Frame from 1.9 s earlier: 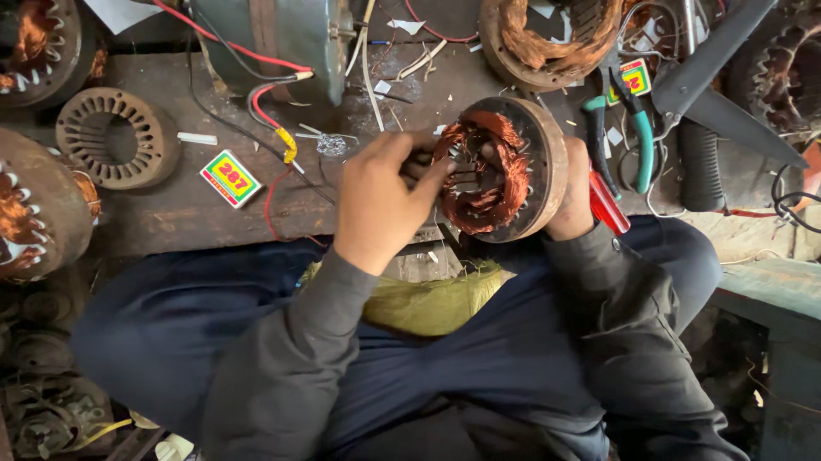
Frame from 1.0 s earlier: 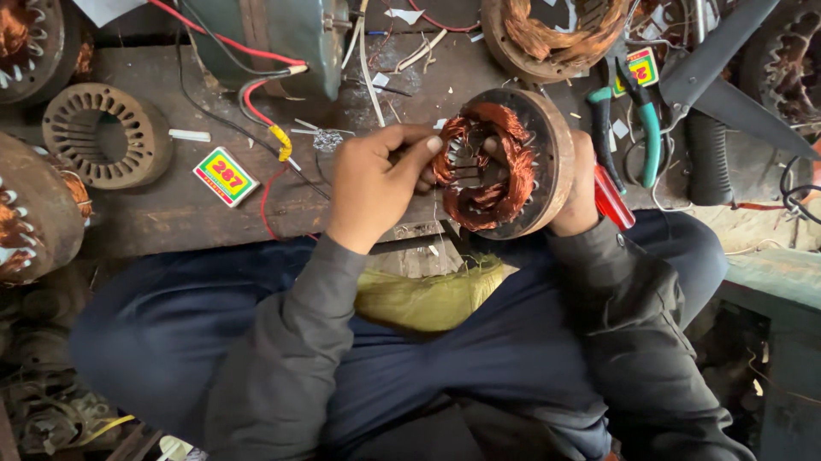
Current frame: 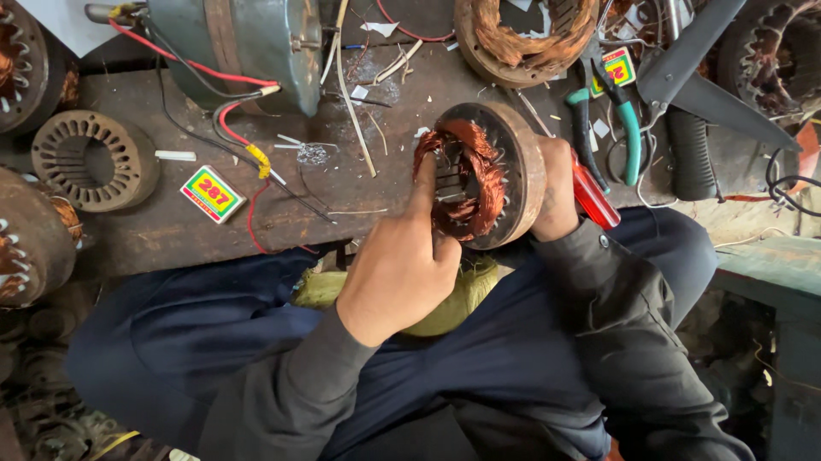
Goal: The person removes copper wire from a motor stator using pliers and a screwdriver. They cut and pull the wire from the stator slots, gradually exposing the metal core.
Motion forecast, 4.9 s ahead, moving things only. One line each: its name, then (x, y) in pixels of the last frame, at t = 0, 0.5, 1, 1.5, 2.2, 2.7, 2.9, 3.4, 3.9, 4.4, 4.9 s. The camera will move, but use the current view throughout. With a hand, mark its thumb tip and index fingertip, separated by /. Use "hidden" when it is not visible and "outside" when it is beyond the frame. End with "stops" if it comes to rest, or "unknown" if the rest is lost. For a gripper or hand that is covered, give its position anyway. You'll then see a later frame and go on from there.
left hand: (446, 234)/(420, 156) (417, 216)/(443, 177) (430, 226)/(430, 152) (416, 208)/(434, 173) (422, 208)/(445, 192) (439, 185)/(428, 167) (452, 187)/(432, 167) (430, 174)/(436, 164) (421, 166)/(428, 157) (425, 176)/(429, 167) (430, 176)/(427, 161)
right hand: (495, 160)/(492, 151) (495, 158)/(486, 129) (499, 156)/(491, 135) (504, 150)/(490, 132) (492, 155)/(489, 119) (500, 155)/(490, 128) (502, 153)/(494, 120) (502, 152)/(491, 127) (484, 156)/(485, 120) (477, 160)/(480, 126) (477, 159)/(481, 126)

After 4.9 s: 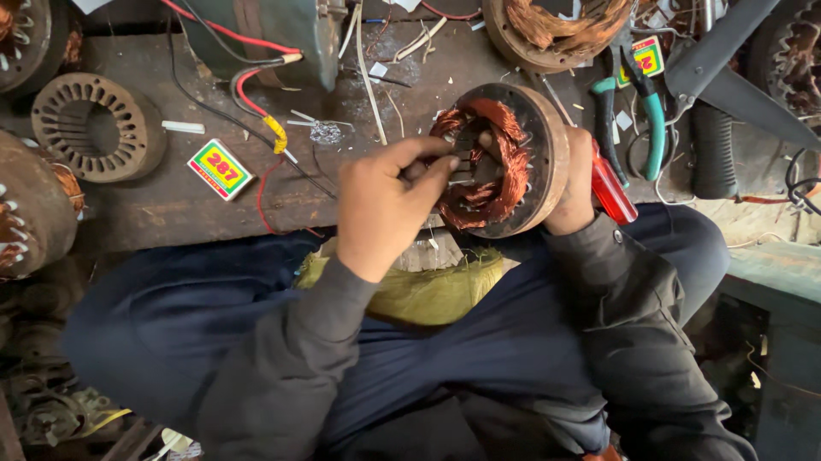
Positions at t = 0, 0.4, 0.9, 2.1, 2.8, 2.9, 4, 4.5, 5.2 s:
motor stator with shiny copper windings: (504, 160) (503, 162) (507, 157) (502, 160) (487, 168) (481, 166) (462, 148) (439, 119) (450, 156)
left hand: (447, 161)/(445, 145) (430, 196)/(464, 152) (440, 161)/(440, 146) (430, 164)/(432, 154) (426, 168)/(429, 145) (423, 162)/(413, 144) (395, 115)/(393, 79) (415, 93)/(370, 45) (428, 136)/(447, 87)
right hand: (494, 146)/(501, 111) (502, 142)/(502, 103) (497, 140)/(505, 100) (513, 139)/(506, 110) (540, 119)/(505, 96) (512, 133)/(499, 98) (476, 133)/(481, 94) (567, 109)/(568, 94) (430, 210)/(429, 197)

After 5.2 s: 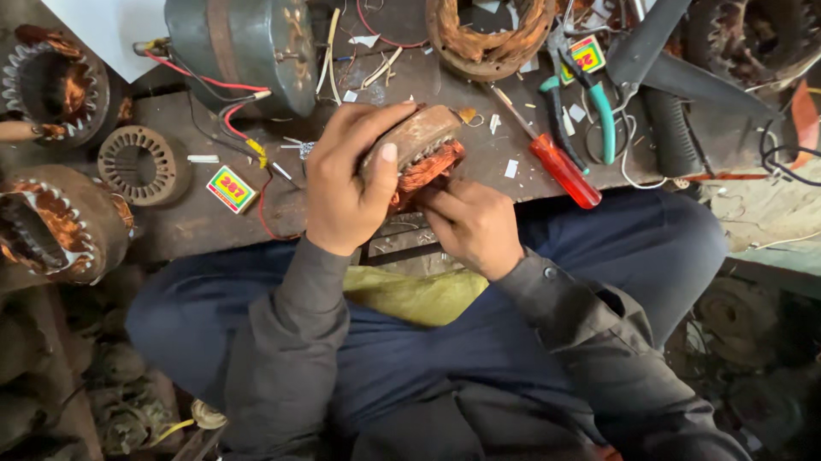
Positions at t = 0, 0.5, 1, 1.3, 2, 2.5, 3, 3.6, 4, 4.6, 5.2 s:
motor stator with shiny copper windings: (413, 154) (426, 149) (428, 142) (423, 141) (403, 132) (417, 133) (411, 127) (415, 128) (420, 132) (430, 149) (439, 146)
left hand: (391, 140)/(403, 104) (403, 138)/(412, 102) (407, 137)/(413, 107) (402, 131)/(410, 96) (357, 100)/(379, 81) (383, 110)/(394, 92) (374, 100)/(387, 83) (379, 107)/(388, 89) (392, 120)/(398, 96) (415, 148)/(419, 114) (423, 145)/(426, 115)
right hand: (428, 210)/(423, 198) (418, 234)/(412, 207) (435, 210)/(436, 197) (441, 204)/(440, 196) (439, 181)/(463, 182) (440, 200)/(444, 198) (427, 179)/(453, 187) (431, 203)/(419, 183) (427, 202)/(430, 188) (423, 236)/(421, 232) (432, 223)/(435, 205)

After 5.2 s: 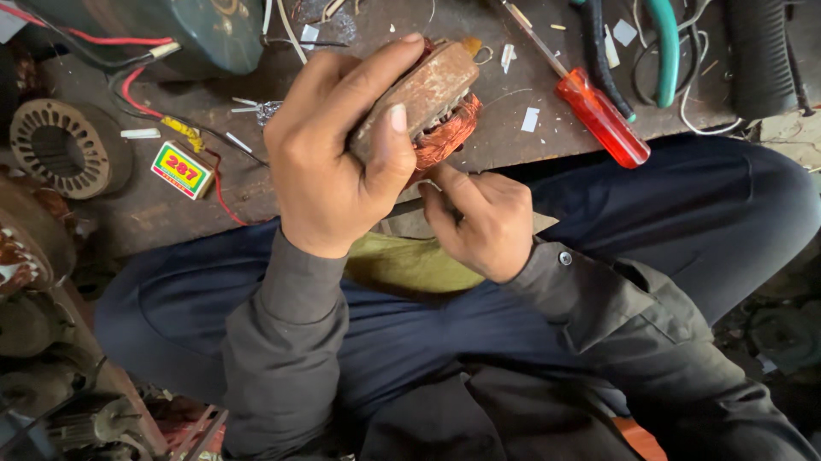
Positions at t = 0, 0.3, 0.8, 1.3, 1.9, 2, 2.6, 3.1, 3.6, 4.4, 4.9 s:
motor stator with shiny copper windings: (423, 105) (427, 113) (404, 106) (399, 111) (390, 109) (393, 113) (392, 114) (391, 114) (395, 120) (405, 122) (396, 125)
left hand: (398, 105)/(400, 57) (399, 112)/(404, 64) (351, 98)/(366, 50) (345, 107)/(359, 61) (326, 110)/(345, 61) (333, 116)/(348, 64) (331, 101)/(346, 59) (320, 99)/(334, 51) (338, 122)/(353, 66) (350, 129)/(359, 61) (335, 129)/(349, 72)
right hand: (428, 192)/(430, 172) (426, 202)/(421, 188) (386, 201)/(417, 178) (398, 183)/(420, 182) (383, 176)/(397, 163) (385, 168)/(399, 160) (400, 193)/(413, 172) (388, 171)/(406, 165) (389, 174)/(406, 159) (394, 141)/(382, 134) (384, 182)/(391, 168)

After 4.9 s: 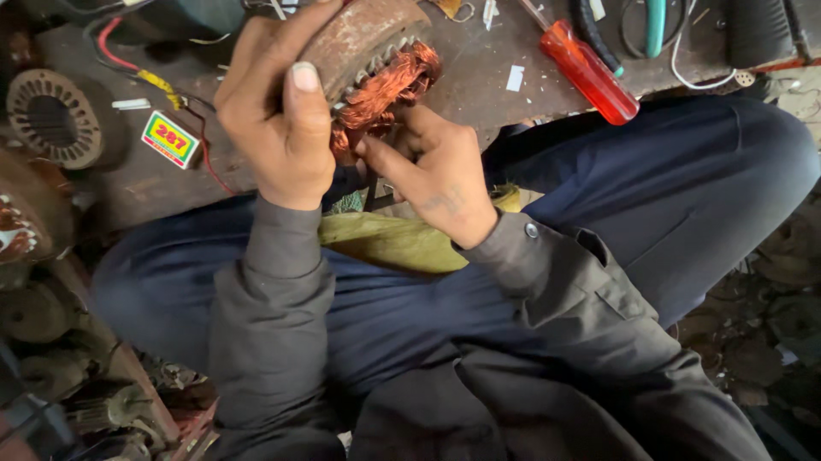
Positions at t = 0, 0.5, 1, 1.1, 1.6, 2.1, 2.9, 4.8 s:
motor stator with shiny copper windings: (372, 67) (369, 64) (376, 69) (369, 61) (368, 73) (379, 74) (363, 64) (358, 49)
pliers with teal and black handles: (620, 13) (620, 13) (620, 13) (620, 13) hidden hidden hidden outside
left hand: (308, 67)/(323, 15) (301, 65)/(314, 11) (313, 68)/(318, 9) (315, 69)/(320, 10) (291, 52)/(301, 19) (308, 53)/(312, 23) (291, 43)/(299, 9) (290, 8)/outside
right hand: (370, 143)/(377, 130) (368, 111)/(363, 112) (377, 106)/(377, 113) (384, 114)/(384, 120) (363, 150)/(391, 129) (382, 100)/(376, 113) (366, 114)/(363, 108) outside

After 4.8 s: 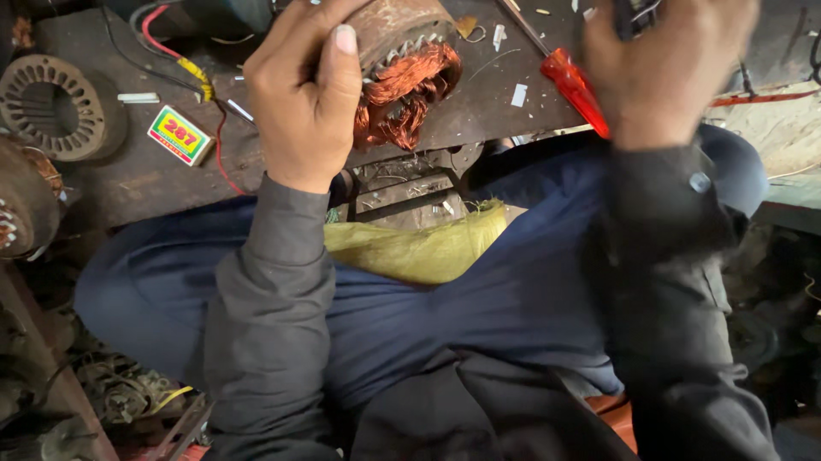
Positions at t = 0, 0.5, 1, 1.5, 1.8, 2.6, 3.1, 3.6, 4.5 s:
motor stator with shiny copper windings: (400, 67) (396, 72) (413, 89) (417, 96) (418, 93) (397, 59) (381, 35) (385, 53) (392, 49)
pliers with teal and black handles: (638, 13) (458, 220) (447, 218) (438, 201) (428, 205) (718, 26) (659, 128) (456, 198) (457, 176)
left hand: (346, 26)/outside (333, 17)/(331, 36) (363, 58)/(389, 25) (380, 73)/(405, 35) (376, 57)/(394, 31) (424, 156)/(332, 10) (373, 104)/(335, 12) (399, 137)/(340, 16) (396, 119)/(346, 4)
right hand: (635, 24)/(655, 4) (465, 276)/(450, 244) (441, 264)/(415, 223) (434, 219)/(433, 208) (403, 231)/(416, 228) (642, 53)/outside (585, 138)/(623, 110) (466, 243)/(429, 204) (475, 226)/(435, 187)

